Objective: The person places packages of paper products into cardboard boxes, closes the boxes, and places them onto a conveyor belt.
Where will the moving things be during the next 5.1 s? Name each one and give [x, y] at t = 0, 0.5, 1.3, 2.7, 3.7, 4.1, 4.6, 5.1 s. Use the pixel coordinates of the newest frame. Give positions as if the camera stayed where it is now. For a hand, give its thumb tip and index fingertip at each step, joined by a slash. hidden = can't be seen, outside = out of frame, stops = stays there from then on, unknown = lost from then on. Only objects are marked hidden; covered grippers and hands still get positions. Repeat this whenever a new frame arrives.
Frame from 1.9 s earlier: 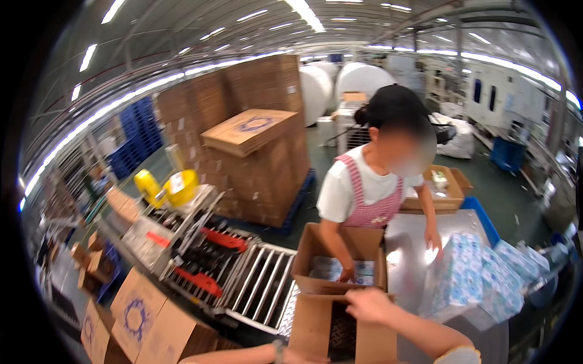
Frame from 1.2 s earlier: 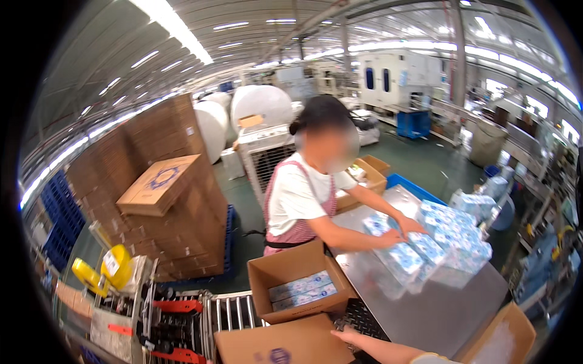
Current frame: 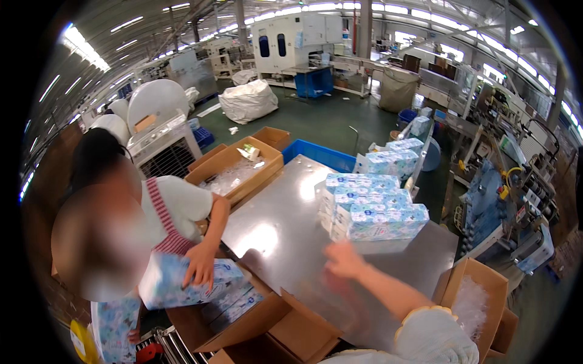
blue floral tissue pack: [386, 222] [360, 233] [337, 291] [318, 342] hidden hidden hidden hidden
blue floral tissue pack: [372, 201] [372, 201] [394, 258] [296, 338] hidden hidden hidden hidden
blue floral tissue pack: [363, 184] [363, 184] [363, 184] [363, 184] [335, 283] [338, 311] [282, 363] outside
blue floral tissue pack: [387, 164] [387, 164] [387, 164] [387, 164] [358, 241] [399, 284] [324, 312] [271, 339]
left hand: outside [318, 287]/[312, 262] [311, 309]/[322, 288] [289, 356]/[286, 349] [330, 296]/[340, 277] [308, 338]/[300, 308] outside/[298, 354] outside/[304, 352]
right hand: [331, 265]/[326, 253] [346, 257]/[341, 233] [391, 283]/[403, 250] [287, 292]/[288, 295] [349, 265]/[334, 238] [385, 292]/[391, 261] [345, 313]/[364, 279] [274, 338]/[251, 342]

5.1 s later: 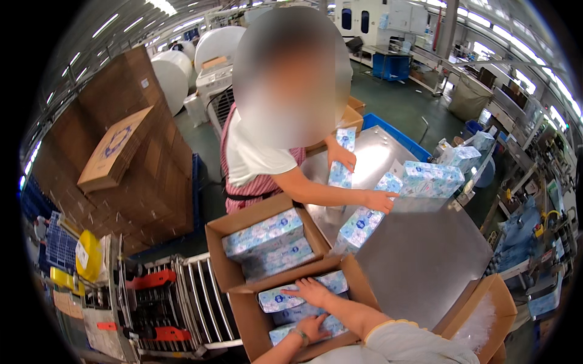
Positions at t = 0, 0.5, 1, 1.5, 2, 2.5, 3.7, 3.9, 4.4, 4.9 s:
blue floral tissue pack: [308, 330] [345, 307] [345, 307] [345, 307] [345, 307] [345, 307] hidden hidden hidden hidden
blue floral tissue pack: [430, 180] [430, 180] [430, 180] [430, 180] [430, 180] [430, 180] [410, 229] [404, 261] [383, 273] [311, 325]
blue floral tissue pack: hidden [439, 166] [439, 166] [439, 166] [439, 166] [439, 166] [408, 205] [408, 248] [428, 256] [340, 233]
clear plastic adhesive hooks: hidden hidden [459, 339] [444, 323] [414, 290] [330, 279] hidden hidden hidden hidden
left hand: [330, 333]/[327, 314] [296, 308]/[299, 290] [303, 301]/[302, 290] [311, 299]/[310, 294] [374, 307]/[377, 297] [295, 296]/[297, 294] [385, 263]/[390, 253] [388, 269]/[405, 246] [352, 286]/[363, 264] [298, 313]/[298, 297]
right hand: [305, 291]/[281, 290] [423, 271]/[425, 260] [447, 342]/[450, 344] [462, 349]/[462, 349] [418, 291]/[424, 288] [329, 285]/[331, 277] [416, 214]/[417, 198] [419, 258]/[421, 235] [434, 258]/[446, 249] [360, 288]/[390, 252]

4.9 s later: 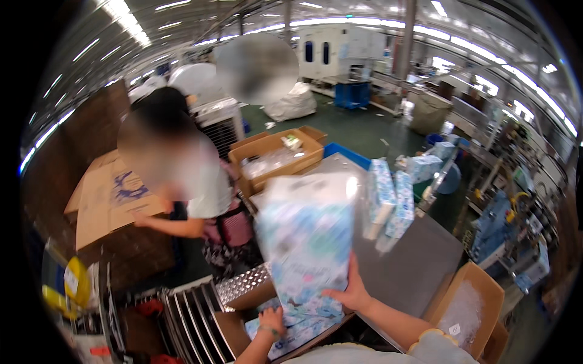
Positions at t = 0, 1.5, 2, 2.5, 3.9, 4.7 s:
brown cardboard box: [278, 326] [223, 336] [202, 335] [205, 342] [126, 345] [126, 345]
blue floral tissue pack: [296, 337] [232, 356] hidden hidden hidden hidden
blue floral tissue pack: [307, 248] [232, 315] [232, 315] hidden hidden hidden
left hand: [282, 326]/[279, 312] [194, 349]/[184, 341] [202, 352]/[183, 330] [213, 348]/[199, 339] outside unknown
right hand: [326, 283]/[346, 249] [265, 326]/[264, 312] [233, 340]/[224, 315] [240, 339]/[250, 334] outside outside

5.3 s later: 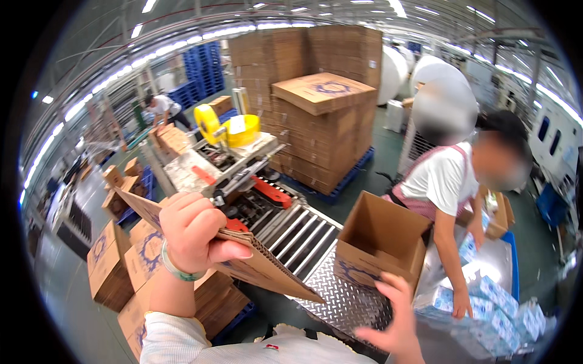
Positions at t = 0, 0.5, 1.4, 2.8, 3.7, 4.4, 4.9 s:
brown cardboard box: [228, 250] [298, 248] [357, 294] [316, 287] [365, 303] [371, 304] [371, 304]
blue floral tissue pack: hidden hidden [495, 342] [495, 342] [495, 342] [477, 323] [469, 319]
blue floral tissue pack: hidden hidden [509, 322] [509, 322] [509, 322] [509, 322] outside
left hand: [258, 258]/[210, 229] [212, 173]/[227, 176] [314, 249]/[306, 245] [259, 249]/[269, 257] [306, 275]/[298, 269] [443, 335]/[461, 315] [440, 316]/[448, 298]
right hand: [355, 332]/[382, 285] [370, 322]/[383, 321] [397, 341]/[396, 343] [366, 306]/[369, 302] [417, 322]/[433, 314] [482, 320]/[483, 321] [447, 363]/[462, 363]

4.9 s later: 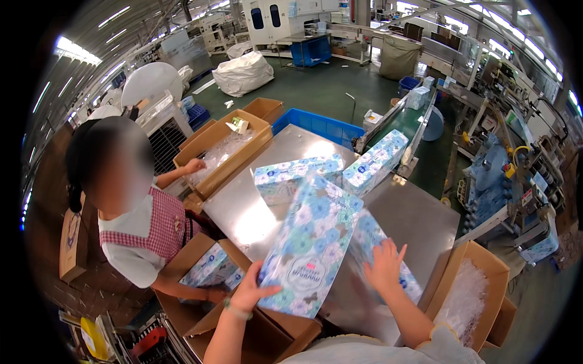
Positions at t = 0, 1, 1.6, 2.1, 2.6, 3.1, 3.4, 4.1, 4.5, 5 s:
blue floral tissue pack: [310, 248] [298, 342] [295, 332] stops
blue floral tissue pack: [383, 255] [266, 325] [279, 321] stops
blue floral tissue pack: [374, 162] [374, 162] [361, 176] [313, 222] [313, 222] [313, 222] [313, 222] hidden hidden hidden
clear plastic adhesive hooks: hidden hidden hidden hidden hidden [464, 328] [390, 316] hidden hidden hidden
blue floral tissue pack: hidden hidden hidden [432, 109] [432, 109] [432, 109] [432, 109] [432, 109] [432, 109] [352, 150]
left hand: [281, 290]/[272, 264] [278, 356]/[273, 342] [281, 322]/[278, 315] [298, 307]/[300, 302] [289, 328]/[291, 324] [285, 344]/[287, 342] [310, 347]/[319, 342] [301, 342]/[301, 341] [296, 332]/[296, 330] [262, 337]/[260, 334]
right hand: [365, 263]/[375, 246] [268, 335]/[241, 335] [367, 181]/[358, 161] [464, 283]/[477, 282] [444, 322]/[452, 321] [461, 325]/[467, 322] [397, 322]/[401, 309] [356, 308]/[354, 302] [373, 255]/[373, 249] [343, 159]/[346, 146]

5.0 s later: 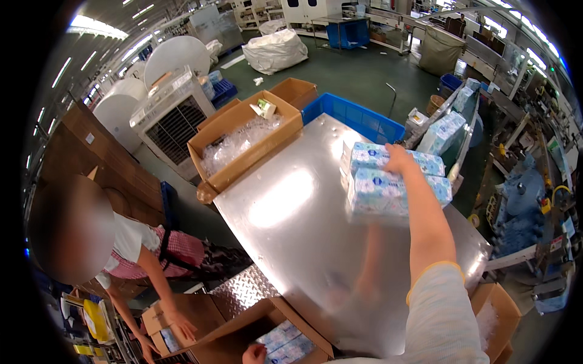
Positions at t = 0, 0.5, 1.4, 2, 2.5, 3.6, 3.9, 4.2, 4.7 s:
blue floral tissue pack: [399, 193] [345, 265] [265, 355] [296, 353] [306, 351] hidden hidden hidden hidden
blue floral tissue pack: [396, 159] [402, 240] [311, 311] [264, 328] [276, 319] [262, 332] hidden hidden hidden
blue floral tissue pack: [442, 135] [442, 135] [442, 135] [442, 135] [442, 135] [339, 272] [321, 289] outside outside
blue floral tissue pack: hidden hidden [409, 188] [409, 188] [409, 188] [402, 232] [393, 283] [388, 335] hidden
left hand: [265, 349]/[264, 345] [334, 312]/[330, 283] outside/[252, 357] outside/[291, 348] [291, 336]/[283, 319] [350, 293]/[338, 264] [322, 280]/[314, 259] outside/[229, 333] [276, 349]/[268, 332]
right hand: [384, 167]/[388, 151] [348, 274]/[337, 253] [335, 330]/[331, 314] [259, 333]/[241, 333] [343, 245]/[344, 235] [376, 227]/[385, 203] [388, 275]/[395, 262] [386, 312]/[395, 280] outside

